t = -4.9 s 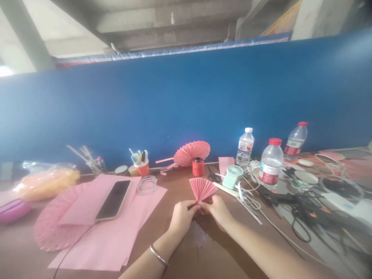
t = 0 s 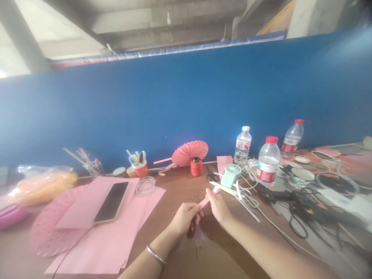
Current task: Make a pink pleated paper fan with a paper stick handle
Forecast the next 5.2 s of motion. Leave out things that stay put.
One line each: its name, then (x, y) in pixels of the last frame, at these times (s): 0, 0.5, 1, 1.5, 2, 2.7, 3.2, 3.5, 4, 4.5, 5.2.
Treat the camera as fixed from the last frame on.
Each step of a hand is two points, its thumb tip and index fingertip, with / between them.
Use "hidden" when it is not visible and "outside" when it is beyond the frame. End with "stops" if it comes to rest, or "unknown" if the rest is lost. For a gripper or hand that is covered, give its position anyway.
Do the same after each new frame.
pink accordion-folded paper strip: (206, 200) (207, 198) (208, 201) (203, 200) (201, 198) (201, 201) (200, 198) (199, 197) (191, 203) (187, 192) (186, 199)
left hand: (200, 204)/(201, 216) (200, 204)/(202, 215) (201, 207)/(203, 215) (200, 205)/(202, 212) (194, 204)/(198, 204) (196, 205)/(194, 219) (197, 204)/(199, 206) (197, 205)/(198, 204) (186, 196)/(186, 194) (175, 190)/(175, 187) (184, 196)/(182, 192)
right hand: (207, 189)/(212, 202) (199, 198)/(201, 214) (198, 199)/(203, 214) (205, 192)/(207, 205) (201, 200)/(199, 197) (202, 198)/(200, 199) (201, 200)/(201, 189) (201, 200)/(201, 195) (204, 196)/(205, 192) (203, 196)/(204, 196) (199, 223)/(191, 212)

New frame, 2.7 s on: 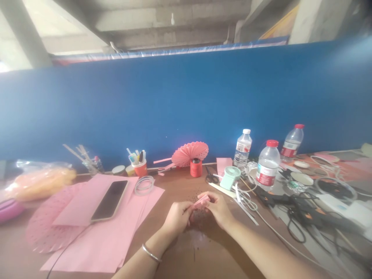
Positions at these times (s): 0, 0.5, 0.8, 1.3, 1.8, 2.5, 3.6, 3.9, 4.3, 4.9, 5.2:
pink accordion-folded paper strip: (201, 202) (200, 199) (198, 198) (190, 203) (187, 193) (185, 199) (187, 198) (190, 192) (188, 191) (192, 194) (192, 194)
thin roll of double-sided tape: (145, 184) (145, 184) (145, 184) (145, 184) (145, 184) (145, 184) (145, 184) (145, 184) (166, 176) (190, 188) (190, 189)
left hand: (195, 206)/(193, 220) (196, 205)/(198, 207) (196, 206)/(197, 205) (185, 197)/(186, 194) (174, 190)/(175, 187) (183, 197)/(182, 192) unknown
right hand: (202, 199)/(199, 200) (200, 201)/(200, 190) (200, 201)/(200, 197) (203, 197)/(204, 193) (202, 198)/(203, 197) (198, 224)/(190, 212) (210, 195)/(207, 196) (210, 196)/(206, 193) (210, 198)/(203, 195) (202, 200)/(201, 188) (202, 199)/(201, 191)

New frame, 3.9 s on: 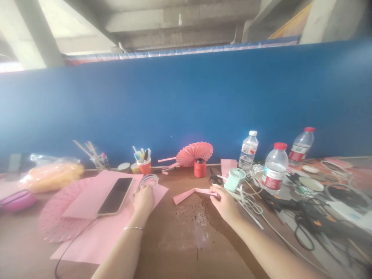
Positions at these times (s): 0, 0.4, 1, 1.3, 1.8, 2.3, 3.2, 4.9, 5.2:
pink accordion-folded paper strip: (194, 191) (192, 190) (197, 193) (197, 193) (197, 193) (197, 193) (197, 193) (198, 193) (193, 179)
thin roll of double-sided tape: (149, 181) (171, 174) (195, 187) (196, 188) (191, 194) (184, 199) (182, 190) (144, 188) (144, 188)
white strip of double-sided tape: hidden hidden hidden hidden hidden (210, 185) hidden (241, 171) (235, 174)
left hand: (152, 191)/(155, 189) (164, 183)/(166, 181) (194, 203)/(198, 202) (196, 204)/(200, 203) (193, 200)/(191, 202) (176, 192)/(178, 191) (187, 198)/(190, 196) (192, 190)/(195, 190) (192, 177)/(193, 172)
right hand: (214, 196)/(210, 193) (213, 199)/(207, 195) (206, 200)/(205, 188) (206, 199)/(205, 191) (209, 199)/(212, 202) (232, 177)/(236, 181) (194, 197)/(189, 196) (274, 135)/(283, 127) (238, 142)/(241, 140)

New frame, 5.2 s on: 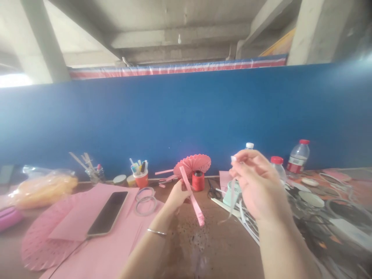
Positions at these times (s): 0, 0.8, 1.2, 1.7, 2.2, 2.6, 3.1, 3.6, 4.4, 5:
pink accordion-folded paper strip: (192, 195) (176, 181) (173, 217) (173, 218) (187, 216) (190, 208) (195, 223) (200, 220) (201, 219) (201, 216)
white strip of double-sided tape: (233, 195) (197, 227) (171, 240) (185, 228) (190, 211) (195, 207) (198, 218) (200, 209) stops
left hand: (190, 192)/(191, 186) (177, 172)/(180, 181) (183, 174)/(180, 173) (187, 178)/(187, 174) (188, 181)/(189, 176) (187, 180)/(190, 174) (184, 181)/(186, 174) (187, 179)/(189, 174) (190, 180)/(191, 175) (190, 180)/(193, 175)
right hand: (235, 162)/(237, 160) (190, 189)/(194, 192) (175, 190)/(178, 196) (187, 180)/(186, 185) (188, 181)/(190, 185) (188, 180)/(191, 186) (188, 180)/(190, 183) (190, 180)/(200, 176) (192, 179)/(201, 180) (193, 178)/(201, 180)

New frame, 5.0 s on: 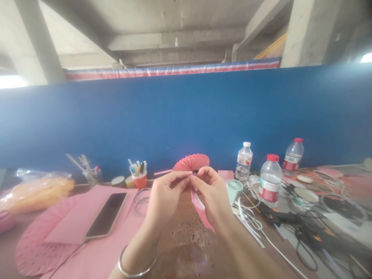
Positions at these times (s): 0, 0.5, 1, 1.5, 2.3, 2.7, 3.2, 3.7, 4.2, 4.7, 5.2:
pink accordion-folded paper strip: (200, 209) (181, 206) (186, 207) (183, 199) (182, 208) (183, 209) (185, 211) (186, 213) (178, 203) (173, 201) (175, 200)
white strip of double-sided tape: (200, 203) (186, 202) (199, 216) (183, 200) (182, 208) (182, 208) (180, 205) (182, 205) (178, 205) (173, 204) (175, 201)
left hand: (189, 178)/(192, 173) (181, 177)/(184, 172) (182, 181)/(189, 178) (164, 168)/(163, 165) (164, 168)/(162, 168) (164, 167)/(162, 165) (172, 171)/(168, 165) (173, 175)/(176, 167) (163, 170)/(164, 162) (161, 172)/(158, 158) (167, 173)/(162, 156)
right hand: (192, 176)/(200, 178) (187, 178)/(190, 179) (186, 185)/(188, 191) (175, 186)/(176, 196) (175, 191)/(178, 200) (174, 191)/(173, 198) (175, 188)/(175, 196) (175, 185)/(176, 194) (173, 189)/(173, 200) (170, 192)/(171, 202) (173, 192)/(174, 201)

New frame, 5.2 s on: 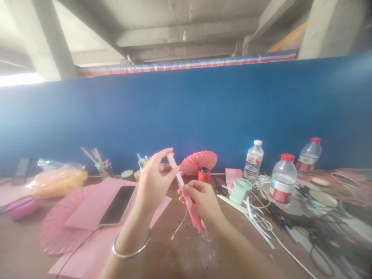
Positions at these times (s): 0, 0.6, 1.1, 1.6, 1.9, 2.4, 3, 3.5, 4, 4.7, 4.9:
pink accordion-folded paper strip: (185, 194) (187, 190) (185, 185) (183, 183) (182, 181) (183, 180) (177, 173) (179, 174) (178, 173) (170, 168) (170, 168)
white strip of double-sided tape: (185, 195) (188, 194) (186, 187) (184, 188) (184, 186) (185, 185) (178, 176) (180, 178) (180, 177) (172, 171) (171, 172)
left hand: (178, 167)/(172, 150) (181, 173)/(184, 162) (178, 172)/(180, 157) (179, 171)/(177, 152) (178, 170)/(178, 151) (179, 172)/(178, 150) (173, 165)/(168, 145) (177, 168)/(180, 153) (178, 168)/(179, 153) (169, 160)/(164, 146) (169, 160)/(163, 146)
right hand: (184, 186)/(184, 195) (186, 185)/(189, 193) (184, 182)/(187, 193) (184, 185)/(185, 193) (184, 184)/(188, 194) (184, 183)/(187, 192) (182, 186)/(183, 195) (183, 190)/(189, 202) (183, 189)/(187, 203) (180, 188)/(180, 202) (180, 188)/(180, 201)

